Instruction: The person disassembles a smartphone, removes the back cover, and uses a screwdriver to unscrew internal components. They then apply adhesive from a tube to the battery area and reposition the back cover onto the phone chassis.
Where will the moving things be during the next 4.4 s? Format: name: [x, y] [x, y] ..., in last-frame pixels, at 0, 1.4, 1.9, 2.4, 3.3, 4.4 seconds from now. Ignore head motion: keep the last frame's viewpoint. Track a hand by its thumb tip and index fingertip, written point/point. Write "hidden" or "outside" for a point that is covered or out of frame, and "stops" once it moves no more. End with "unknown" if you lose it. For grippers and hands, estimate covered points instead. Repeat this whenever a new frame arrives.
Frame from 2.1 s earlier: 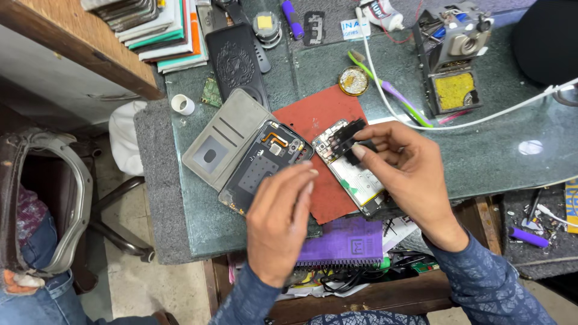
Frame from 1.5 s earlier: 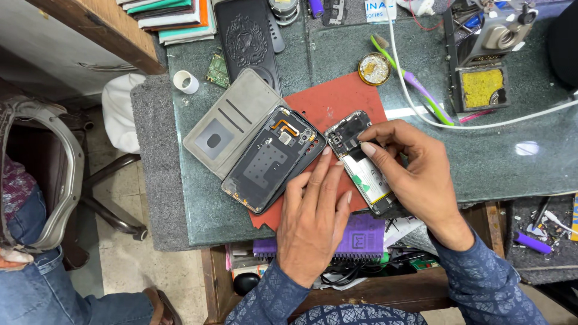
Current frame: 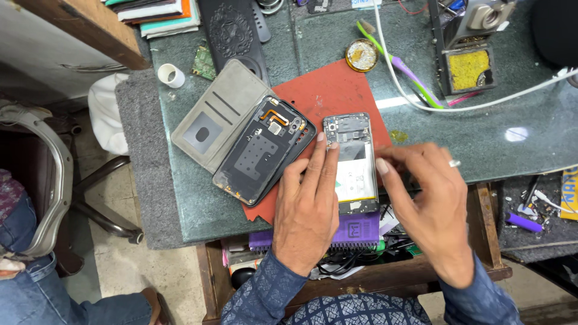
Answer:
open smartphone chassis with white battery: [350, 163] [351, 162] [349, 166] [347, 168] [351, 129] [345, 162]
gray precision screwdriver with red cap: hidden hidden hidden outside [269, 145] [362, 107]
left hand: [330, 189]/[331, 144] [351, 174]/[343, 135] [347, 177]/[342, 136] [345, 179]/[339, 141] [350, 189]/[333, 152] [343, 172]/[335, 135]

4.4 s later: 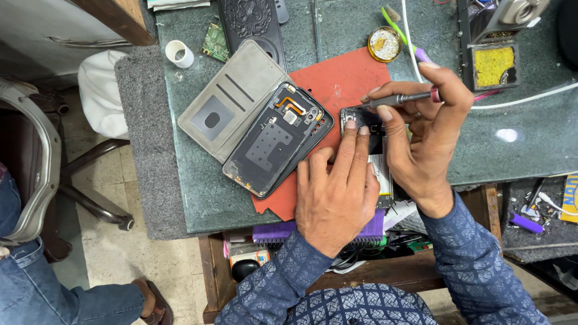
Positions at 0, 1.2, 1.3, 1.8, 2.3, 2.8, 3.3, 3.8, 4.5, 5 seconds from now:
gray precision screwdriver with red cap: [397, 99] [382, 105] [373, 102] [356, 101] [356, 97] [356, 99] [355, 99] [307, 133] [421, 124] [424, 120]
left hand: [367, 168]/[362, 129] [366, 167]/[361, 130] [366, 168]/[360, 131] [366, 172]/[359, 135] [365, 171]/[360, 134] [366, 170]/[360, 132] [366, 177]/[357, 148] [370, 186]/[355, 154] [362, 170]/[360, 140] [363, 168]/[361, 139]
right hand: [383, 106]/[427, 68] [373, 106]/[400, 73] [366, 107]/[383, 69] [361, 89]/[351, 67] [347, 100]/[350, 70] [350, 92]/[353, 72] [338, 111]/[359, 65] [310, 139]/[310, 101] [422, 118]/[461, 97] [419, 116]/[459, 93]

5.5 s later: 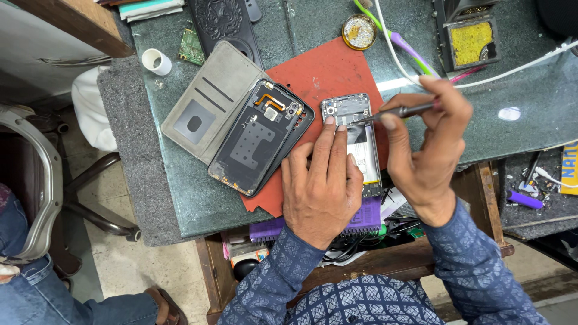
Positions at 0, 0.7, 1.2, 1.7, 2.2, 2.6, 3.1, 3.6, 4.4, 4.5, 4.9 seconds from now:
open smartphone chassis with white battery: [353, 145] [355, 152] [355, 151] [356, 151] [357, 152] [352, 164] [352, 164] [352, 164] [352, 164] [352, 164] [366, 155]
gray precision screwdriver with red cap: [397, 113] [368, 122] [366, 120] [363, 111] [366, 118] [366, 120] [342, 113] [271, 120] [399, 106] [403, 111] [409, 115]
left hand: [345, 158]/[340, 129] [349, 164]/[340, 134] [348, 163]/[339, 132] [348, 162]/[342, 133] [356, 164]/[348, 146] outside outside outside [353, 212]/[342, 193] [340, 173]/[326, 152] [345, 136]/[335, 115]
right hand: [384, 109]/[422, 82] [365, 122]/[363, 94] [371, 114]/[360, 97] [372, 126]/[365, 92] [365, 122]/[365, 89] [375, 131]/[364, 101] [338, 123]/[357, 83] [270, 129]/[274, 100] [385, 110]/[437, 78] [391, 116]/[442, 84] [398, 120]/[444, 86]

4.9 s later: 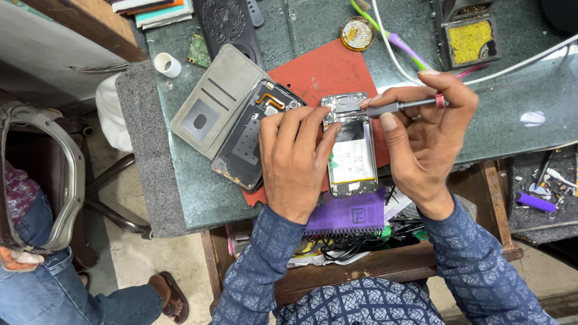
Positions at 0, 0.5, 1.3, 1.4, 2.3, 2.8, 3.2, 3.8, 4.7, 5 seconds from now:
open smartphone chassis with white battery: [350, 144] [352, 141] [335, 141] [336, 142] [344, 140] [347, 140] [347, 139] [348, 140] [338, 146] [331, 149]
gray precision screwdriver with red cap: [394, 107] [392, 111] [379, 120] [376, 123] [381, 125] [387, 124] [386, 120] [388, 119] [357, 117] [345, 117]
left hand: [336, 130]/[325, 109] [334, 130]/[329, 118] [325, 128]/[321, 117] [325, 129]/[321, 118] [327, 131]/[325, 119] [328, 132]/[324, 121] [332, 133]/[326, 120] [332, 134]/[328, 122] [328, 141]/[317, 117] [326, 143]/[312, 118]
right hand: [384, 113]/[424, 78] [383, 116]/[420, 83] [370, 121]/[398, 106] [368, 123]/[398, 108] [373, 127]/[403, 113] [378, 126]/[412, 104] [377, 124]/[411, 98] [378, 124]/[415, 94] [355, 120]/[371, 91] [346, 118]/[353, 91]

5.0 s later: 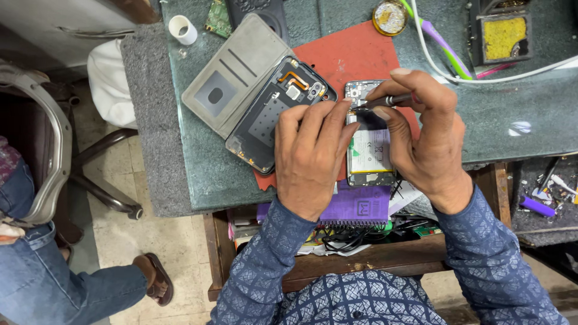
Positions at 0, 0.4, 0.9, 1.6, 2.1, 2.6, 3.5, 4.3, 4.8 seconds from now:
gray precision screwdriver with red cap: [384, 101] [375, 103] [367, 99] [359, 104] [361, 98] [365, 99] [392, 96] [407, 111] [404, 114]
left hand: [355, 128]/[346, 100] [352, 130]/[342, 102] [352, 131]/[342, 104] [349, 133]/[338, 109] [350, 133]/[338, 109] [347, 134]/[338, 109] [351, 133]/[340, 111] [347, 131]/[343, 118] [349, 133]/[343, 120]
right hand: [381, 103]/[402, 72] [373, 106]/[390, 76] [378, 104]/[377, 71] [372, 96]/[359, 75] [361, 96]/[361, 77] [357, 102]/[359, 80] [383, 99]/[413, 62] [398, 114]/[447, 79] [395, 117]/[443, 86]

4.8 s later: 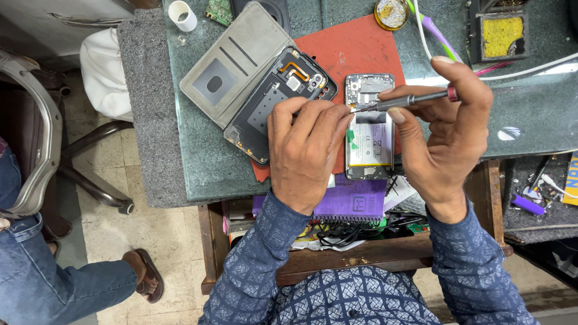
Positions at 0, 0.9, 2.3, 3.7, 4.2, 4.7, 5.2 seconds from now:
gray precision screwdriver with red cap: [405, 101] [407, 90] [427, 56] [422, 54] [418, 59] [423, 54] [428, 50]
right hand: [396, 105]/[444, 72] [398, 90]/[434, 53] [419, 62]/[447, 21] [427, 57]/[432, 30] [423, 54]/[423, 27] [421, 58]/[433, 20] [409, 58]/[437, 17]

